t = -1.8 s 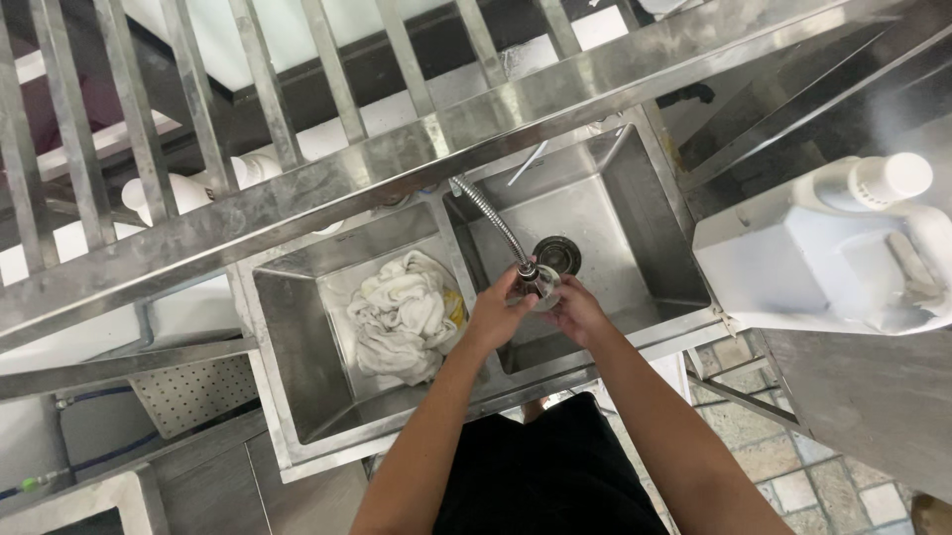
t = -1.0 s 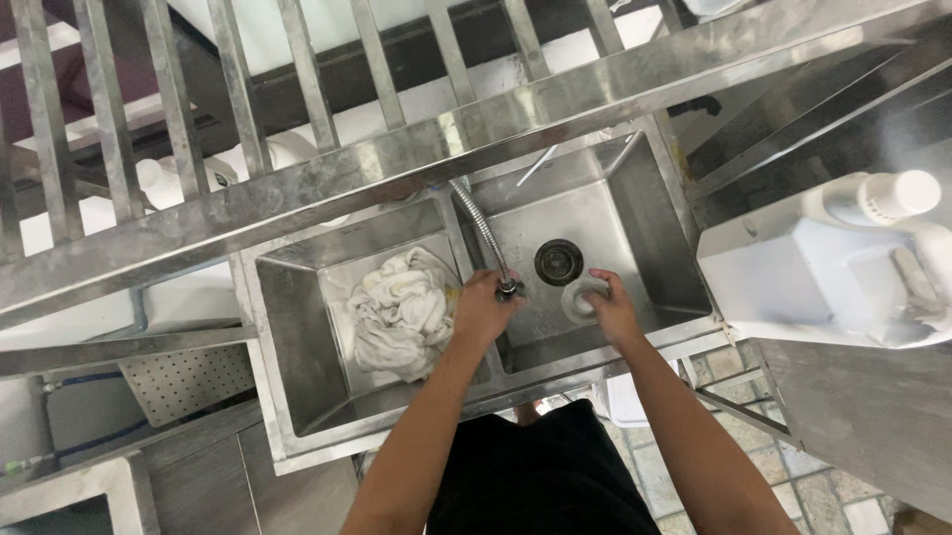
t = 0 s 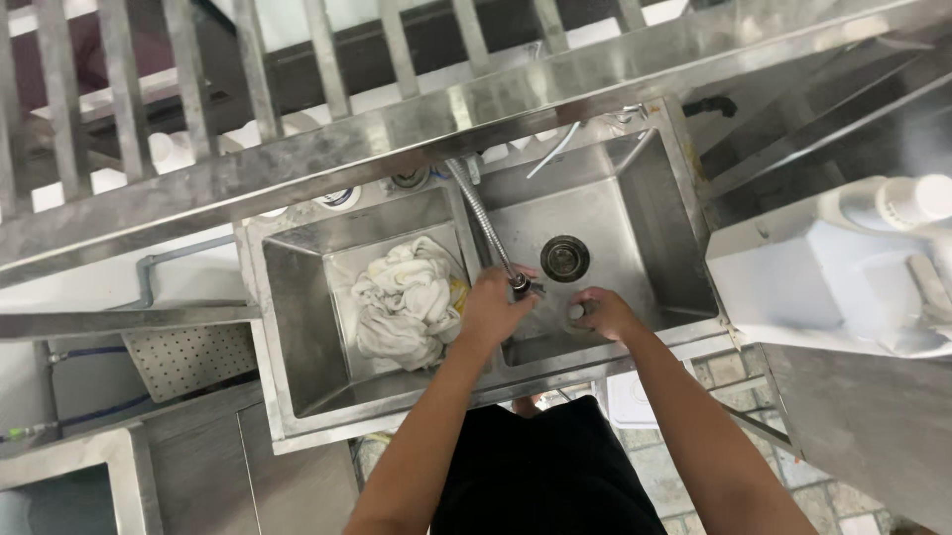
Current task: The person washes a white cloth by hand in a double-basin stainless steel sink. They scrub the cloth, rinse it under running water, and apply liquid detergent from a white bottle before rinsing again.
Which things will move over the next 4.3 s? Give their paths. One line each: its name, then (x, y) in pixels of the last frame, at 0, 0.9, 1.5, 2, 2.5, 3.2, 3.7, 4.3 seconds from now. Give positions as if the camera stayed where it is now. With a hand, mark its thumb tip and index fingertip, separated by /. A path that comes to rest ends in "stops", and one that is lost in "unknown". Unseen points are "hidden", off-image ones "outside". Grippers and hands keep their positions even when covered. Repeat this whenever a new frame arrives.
round metal drain stopper: (577, 314) (560, 264) (554, 263) (566, 268) stops
flexible chrome faucet: (486, 226) (486, 226) (486, 226) (486, 226) (486, 226) (487, 214) (526, 204) (526, 204)
large white detergent jug: (836, 279) (836, 279) (836, 279) (836, 279) (836, 279) (836, 279) (836, 279) (781, 316)
white screw cap: (931, 198) (931, 198) (931, 198) (931, 198) (931, 198) (931, 198) (931, 198) (801, 269)
left hand: (535, 298)/(528, 275) (519, 306)/(508, 278) (516, 305)/(505, 279) (514, 303)/(505, 278) (489, 343)/(481, 298) (356, 411)/(359, 392) (369, 406)/(371, 388) (589, 351)/(598, 334)
right hand: (575, 323)/(572, 304) (563, 273)/(568, 258) (553, 269)/(556, 253) (523, 295)/(519, 290) (524, 328)/(514, 283) (531, 229)/(524, 265) (583, 233)/(593, 221) (824, 353)/(867, 356)

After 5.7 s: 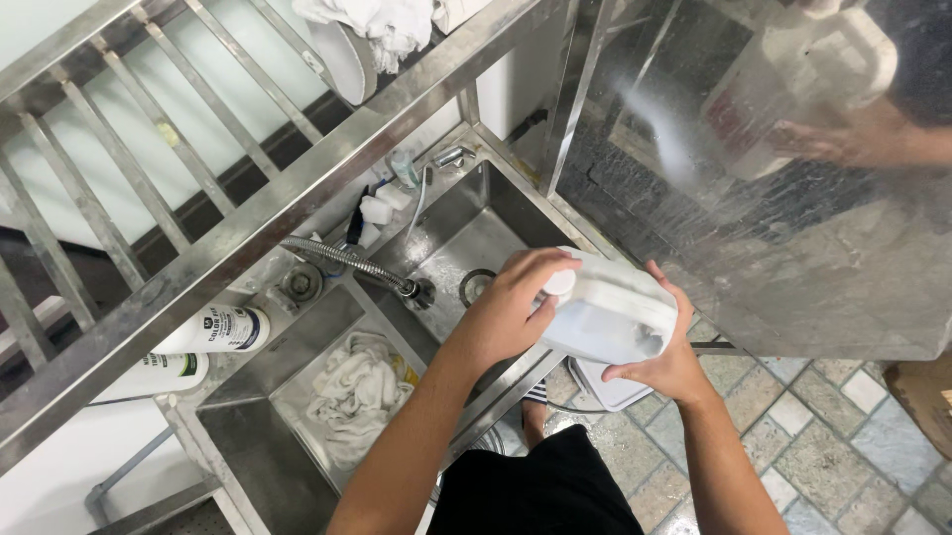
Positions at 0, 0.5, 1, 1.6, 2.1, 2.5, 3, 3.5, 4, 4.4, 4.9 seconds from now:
large white detergent jug: (610, 311) (611, 325) (635, 313) (623, 304) (618, 299) (612, 277) (602, 259) (601, 255) (601, 256) (613, 268) (584, 250)
white screw cap: (558, 279) (558, 264) (489, 304) (453, 355) (450, 368) (440, 371) stops
left hand: (556, 301)/(576, 261) (582, 258)/(534, 260) (486, 275)/(481, 307) (449, 338)/(453, 356) (446, 354)/(448, 355) (437, 359)/(440, 359) (429, 361)/(432, 361) (429, 363)/(433, 364) (432, 367)/(435, 365) stops
right hand: (607, 380)/(664, 276) (599, 383)/(680, 304) (619, 359)/(627, 267) (579, 332)/(562, 243) (562, 326)/(555, 232) (523, 277)/(537, 215) (515, 264)/(522, 212) (513, 262)/(522, 215) (514, 262)/(523, 215) (537, 260)/(544, 204) (504, 258)/(505, 213)

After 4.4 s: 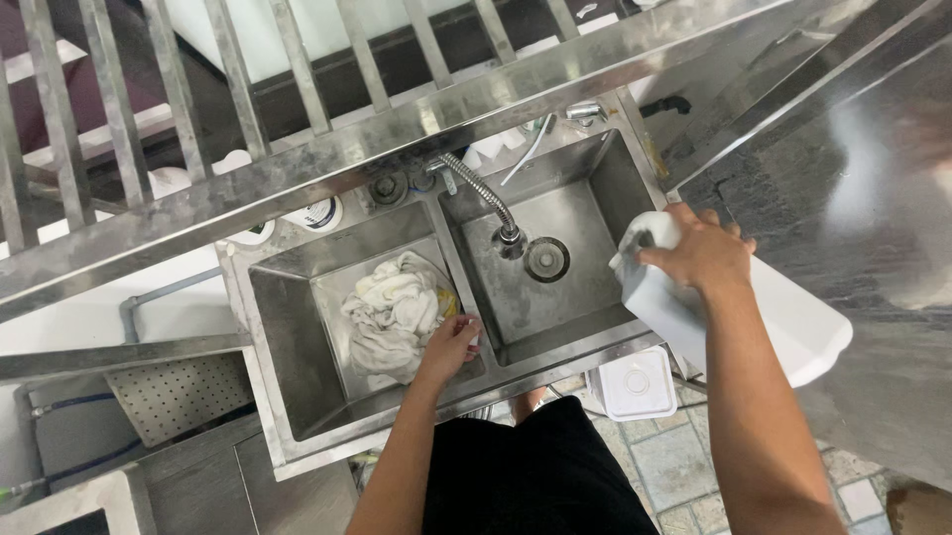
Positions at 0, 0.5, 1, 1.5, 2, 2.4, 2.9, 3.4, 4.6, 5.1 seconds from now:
large white detergent jug: (729, 302) (701, 270) (703, 268) (717, 289) (707, 271) (713, 276) (721, 292) (700, 281) (699, 273) (706, 290)
white screw cap: (473, 336) (478, 332) (480, 335) (499, 335) (521, 326) (515, 324) (504, 312) (506, 309) (510, 307) (515, 308)
left hand: (475, 324)/(476, 322) (482, 325)/(481, 327) (484, 326)/(482, 328) (502, 326)/(502, 321) (526, 326)/(523, 315) (518, 328)/(516, 318) (507, 311)/(497, 299) (508, 307)/(496, 296) (511, 305)/(508, 298) (516, 305)/(515, 298)
right hand: (640, 261)/(668, 207) (601, 245)/(617, 199) (603, 245)/(617, 203) (620, 256)/(648, 201) (605, 246)/(628, 201) (607, 244)/(638, 195) (625, 261)/(651, 207) (603, 252)/(622, 209) (599, 246)/(619, 206) (606, 258)/(631, 211)

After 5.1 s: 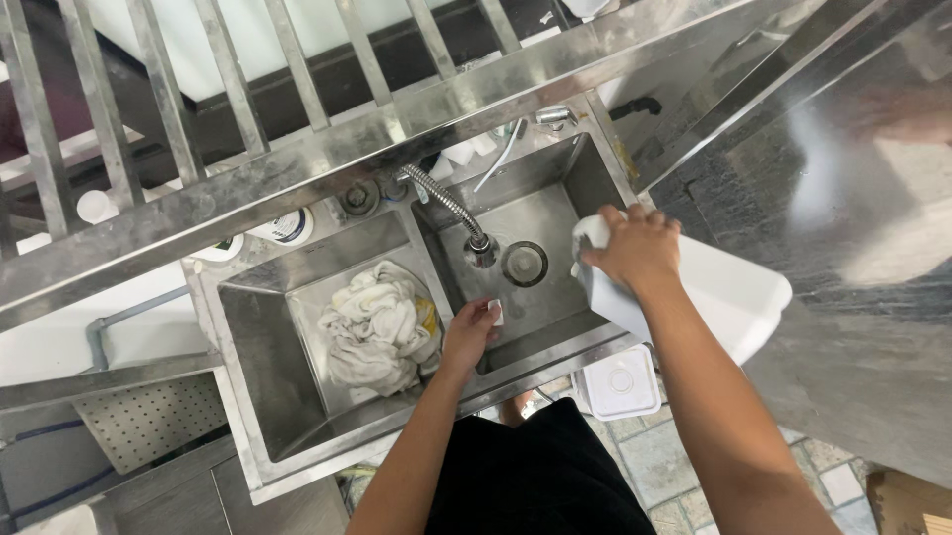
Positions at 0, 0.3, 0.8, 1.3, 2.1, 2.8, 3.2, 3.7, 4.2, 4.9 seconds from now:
flexible chrome faucet: (448, 199) (448, 199) (448, 199) (448, 199) (448, 199) (448, 199) (448, 199) (448, 199) (448, 199) (459, 184)
large white detergent jug: (681, 285) (668, 270) (676, 272) (724, 318) (769, 335) (790, 323) (811, 254) (771, 228) (738, 242) (738, 242)
white screw cap: (495, 312) (498, 313) (500, 312) (572, 278) (606, 266) (678, 270) (798, 166) (812, 151) stops
left hand: (496, 309)/(496, 302) (499, 311)/(498, 305) (499, 309)/(500, 302) (574, 284)/(569, 269) (590, 274)/(604, 270) (677, 282)/(673, 253) (620, 268)/(643, 248) (420, 373)/(384, 338) (414, 375)/(387, 337) (409, 383)/(393, 373)
right hand: (582, 258)/(605, 210) (569, 242)/(588, 204) (575, 248)/(594, 207) (620, 311)/(629, 275) (660, 333)/(679, 300) (756, 347)/(778, 304) (831, 287)/(879, 263) (828, 256)/(866, 236) (739, 320)/(823, 300) (483, 223)/(481, 202)

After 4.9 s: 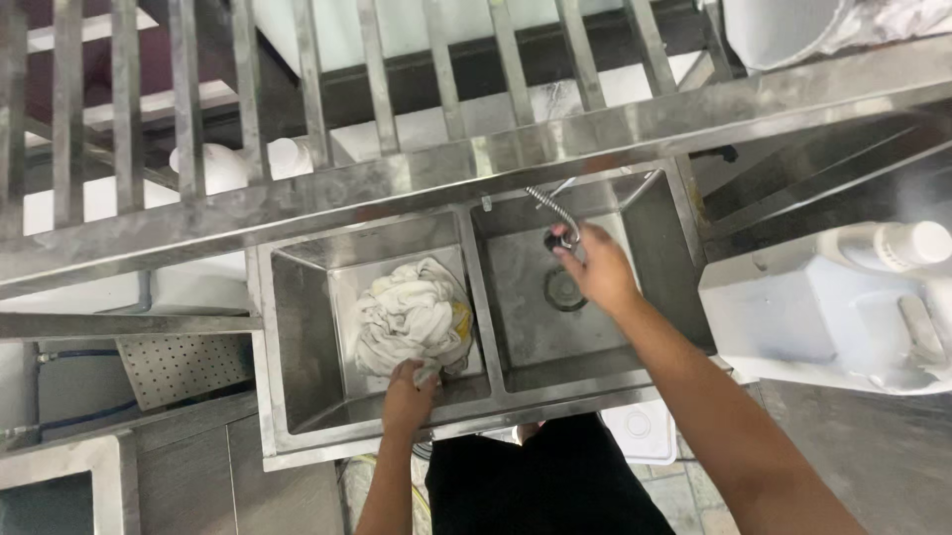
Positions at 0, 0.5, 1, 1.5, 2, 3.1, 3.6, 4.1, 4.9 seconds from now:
flexible chrome faucet: (558, 210) (553, 254) (554, 208) (537, 196) (541, 179) (566, 185) stops
bundle of white cloth: (412, 320) (412, 320) (412, 320) (412, 320) (412, 320) (403, 329) (398, 368) (503, 397) (585, 328)
left hand: (430, 380)/(417, 365) (427, 377)/(423, 378) (426, 382)/(420, 387) (428, 353)/(423, 357) (429, 355)/(423, 362) (440, 347)/(418, 342) (388, 354)/(389, 332) (449, 405)/(425, 398) (586, 329)/(565, 311)
right hand: (556, 250)/(561, 230) (555, 329)/(563, 314) (580, 270)/(584, 253) (541, 261)/(543, 252) (579, 252)/(580, 245) (654, 398)/(660, 365) (494, 339)/(466, 347) (548, 338)/(517, 310) (637, 350)/(604, 323)

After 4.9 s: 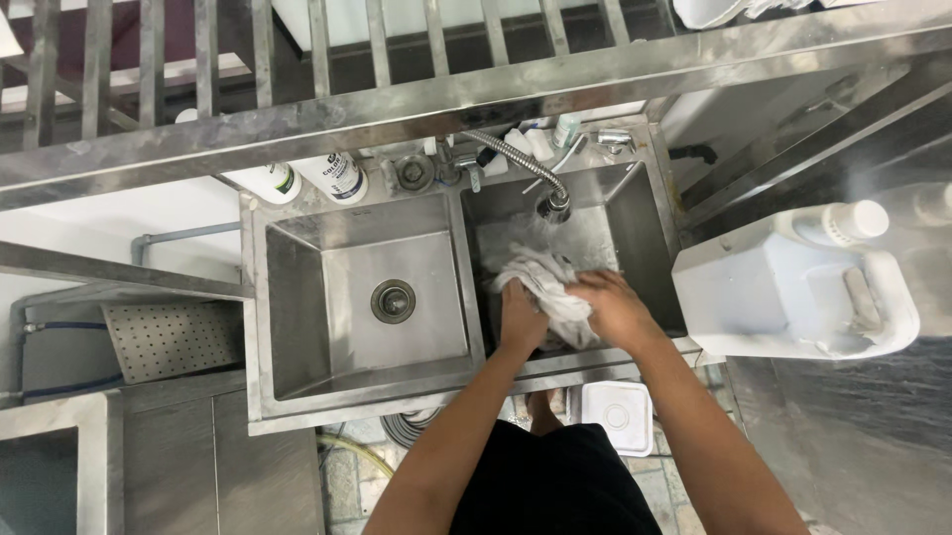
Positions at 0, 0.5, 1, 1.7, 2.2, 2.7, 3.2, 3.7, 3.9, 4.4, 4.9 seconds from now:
flexible chrome faucet: (522, 158) (522, 158) (522, 158) (522, 158) (522, 158) (522, 158) (542, 162) (539, 164) (514, 170) (485, 202) (475, 212)
bundle of white cloth: (547, 293) (530, 282) (538, 282) (551, 274) (526, 258) (546, 266) (540, 264) (540, 264) (540, 264) (540, 264) (569, 254)
left hand: (552, 298)/(532, 282) (502, 308)/(496, 297) (453, 321)/(451, 314) (438, 354)/(436, 347) (450, 341)/(450, 335) (439, 346)/(439, 339) (421, 357)/(421, 349) (416, 359)/(416, 350) (426, 357)/(427, 349) (432, 371)/(432, 364) (524, 272)/(533, 273)
right hand: (597, 313)/(566, 289) (549, 334)/(566, 280) (555, 281)/(548, 248) (538, 325)/(550, 304) (570, 236)/(573, 222) (577, 318)/(579, 309) (543, 197)/(536, 196) (588, 166)/(563, 172) (555, 186)/(526, 206) (502, 289)/(504, 259) (591, 305)/(591, 276)

